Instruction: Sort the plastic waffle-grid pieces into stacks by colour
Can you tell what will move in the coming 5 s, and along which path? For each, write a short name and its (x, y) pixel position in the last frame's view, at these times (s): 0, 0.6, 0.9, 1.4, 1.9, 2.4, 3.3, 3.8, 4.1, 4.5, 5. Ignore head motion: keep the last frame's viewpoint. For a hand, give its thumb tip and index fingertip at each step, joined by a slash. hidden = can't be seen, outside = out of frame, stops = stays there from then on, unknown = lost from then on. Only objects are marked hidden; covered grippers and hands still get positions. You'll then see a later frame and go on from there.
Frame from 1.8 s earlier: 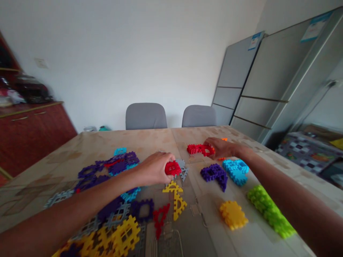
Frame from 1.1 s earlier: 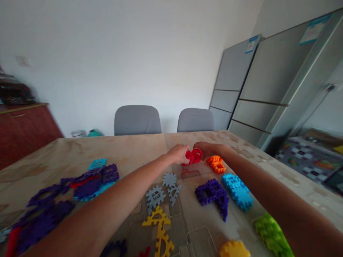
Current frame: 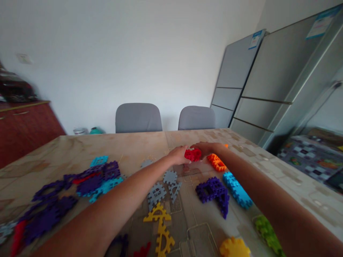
red triangular waffle piece: (142, 251) (142, 251) (142, 251) (142, 251) (142, 251) (142, 251) (142, 251) outside outside outside outside
red triangular waffle piece: (18, 236) (18, 236) (18, 236) (18, 236) (18, 236) (18, 236) (18, 236) (13, 250) outside outside outside
purple square waffle piece: hidden hidden hidden (68, 174) (65, 176) (31, 213) stops
right hand: (197, 159)/(193, 152) (174, 166)/(164, 164) (110, 192)/(96, 191) (111, 203)/(96, 206) (104, 196)/(92, 190) (102, 203)/(95, 204) outside outside outside outside outside

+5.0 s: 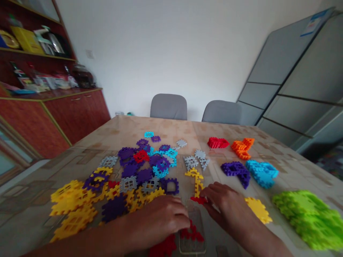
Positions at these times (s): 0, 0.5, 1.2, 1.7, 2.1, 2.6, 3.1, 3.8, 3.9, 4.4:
red triangular waffle piece: (199, 200) (201, 212) (199, 205) (203, 206) (201, 198) (201, 198) (204, 209) (194, 219) stops
left hand: (188, 227)/(190, 233) outside/(174, 212) outside/(173, 228) outside/(175, 221) (154, 225)/(168, 206) (164, 245)/(173, 234) (161, 246)/(171, 233) (161, 243)/(170, 235) (162, 244)/(170, 234) outside/(172, 218)
right hand: (206, 202)/(203, 206) (206, 207)/(202, 206) (211, 214)/(200, 207) (206, 203)/(202, 195) (188, 247)/(181, 227) (199, 224)/(193, 221) (210, 216)/(202, 204) (207, 213)/(195, 218) (202, 209)/(194, 218) (198, 229)/(194, 217)

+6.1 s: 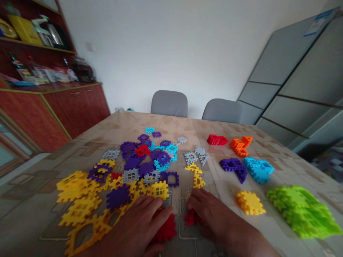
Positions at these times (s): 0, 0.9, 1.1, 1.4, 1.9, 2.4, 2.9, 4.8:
red triangular waffle piece: (116, 176) (116, 176) (116, 176) (116, 176) (116, 176) (116, 176) (116, 176) (112, 163)
left hand: (158, 242)/(172, 216) (170, 256)/(178, 223) (162, 247)/(173, 214) (156, 247)/(169, 206) (162, 246)/(171, 207) (165, 252)/(174, 208) unknown

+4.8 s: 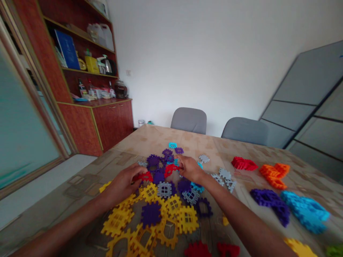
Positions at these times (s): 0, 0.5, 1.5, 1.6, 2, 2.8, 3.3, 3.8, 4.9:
red triangular waffle piece: (170, 169) (198, 179) (249, 241) (246, 239) (235, 237) (244, 236) (244, 232) (236, 256) outside
red triangular waffle piece: (145, 176) (149, 175) (172, 201) (171, 203) (170, 203) (163, 188) (162, 189) (171, 196) (180, 211)
left hand: (143, 178)/(147, 178) (146, 173)/(148, 169) (170, 197)/(172, 191) (169, 198)/(172, 192) (170, 198)/(172, 194) (162, 183)/(162, 179) (163, 185)/(163, 182) (171, 190)/(169, 187) (177, 203)/(176, 201)
right hand: (183, 172)/(174, 162) (206, 182)/(202, 183) outside/(249, 242) outside/(245, 237) (249, 253)/(232, 232) (245, 229)/(237, 232) (248, 237)/(234, 222) outside/(226, 230) outside/(220, 234)

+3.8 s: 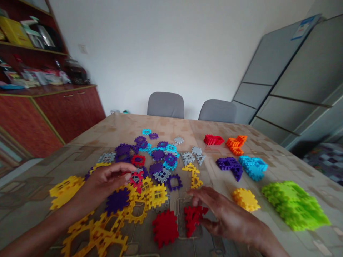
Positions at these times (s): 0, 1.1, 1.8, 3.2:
red triangular waffle piece: (195, 214) (192, 216) (190, 223) hidden
red triangular waffle piece: (137, 180) (146, 191) (178, 207) (192, 214)
left hand: (134, 174)/(136, 172) (141, 185)/(144, 183) (172, 217)/(165, 215) (157, 241)/(171, 203)
right hand: (207, 221)/(189, 196) (200, 222)/(185, 200) (186, 217)/(181, 210) (198, 222)/(186, 206)

